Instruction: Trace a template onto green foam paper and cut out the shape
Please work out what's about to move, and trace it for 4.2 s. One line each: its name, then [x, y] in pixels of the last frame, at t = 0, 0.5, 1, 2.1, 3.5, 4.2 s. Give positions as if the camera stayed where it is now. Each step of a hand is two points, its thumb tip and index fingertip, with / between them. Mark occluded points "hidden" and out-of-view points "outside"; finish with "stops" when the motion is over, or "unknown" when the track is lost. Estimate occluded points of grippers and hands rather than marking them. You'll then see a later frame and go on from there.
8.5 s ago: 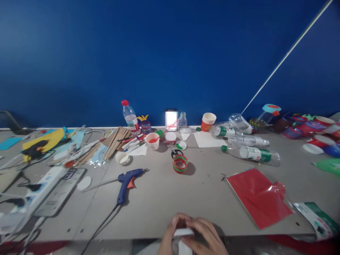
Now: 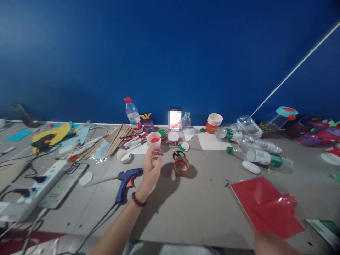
small paper cup of red paint water: [154, 140] [154, 140] [154, 140] [154, 141] [161, 154] [162, 154]
red paintbrush: [162, 135] [162, 135] [162, 135] [162, 130] [169, 140] [175, 137]
left hand: [161, 156]/[159, 149] [163, 161]/[164, 155] [182, 182]/[180, 161] [161, 140]/[147, 132] [168, 157]/[156, 144] [169, 157]/[158, 145]

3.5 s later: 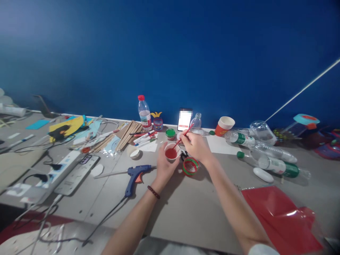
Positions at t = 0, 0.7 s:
red paintbrush: [181, 139] [188, 137]

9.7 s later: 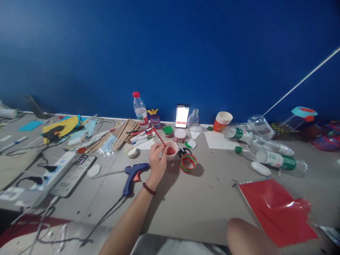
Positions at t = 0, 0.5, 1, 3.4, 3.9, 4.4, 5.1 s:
red paintbrush: [160, 138] [156, 137] [168, 145] [169, 141] [169, 141] [171, 142] [176, 139]
left hand: [166, 148]/[168, 144] [165, 147]/[166, 144] [167, 149]/[170, 144] [168, 148]/[170, 147] [168, 148]/[170, 147] [168, 149]/[171, 148] [175, 152]/[169, 142]

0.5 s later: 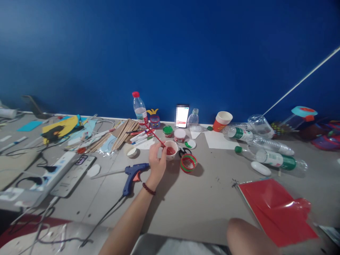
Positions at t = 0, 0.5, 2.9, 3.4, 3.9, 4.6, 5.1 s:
red paintbrush: [156, 137] [168, 145] [169, 141] [169, 141] [170, 142] [176, 139] [181, 138]
left hand: [165, 147]/[166, 144] [167, 149]/[170, 144] [168, 148]/[170, 147] [168, 148]/[170, 147] [168, 148]/[171, 148] [175, 152]/[169, 142] [177, 153]/[165, 139]

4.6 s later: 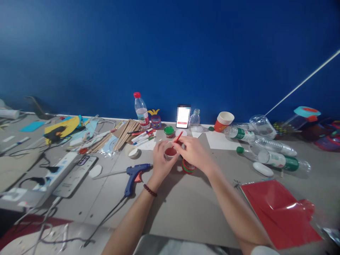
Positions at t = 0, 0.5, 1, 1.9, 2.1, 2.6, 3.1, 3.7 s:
red paintbrush: [177, 140] [183, 138] [182, 137] [185, 135] [183, 137] [181, 137] [179, 137] [178, 138]
right hand: [176, 142]/[173, 147] [180, 139]/[179, 144] [179, 138]/[177, 143] [182, 137]/[179, 141] [180, 138]/[178, 143] [179, 138]/[176, 144] [176, 140]/[174, 144] [176, 140]/[173, 144]

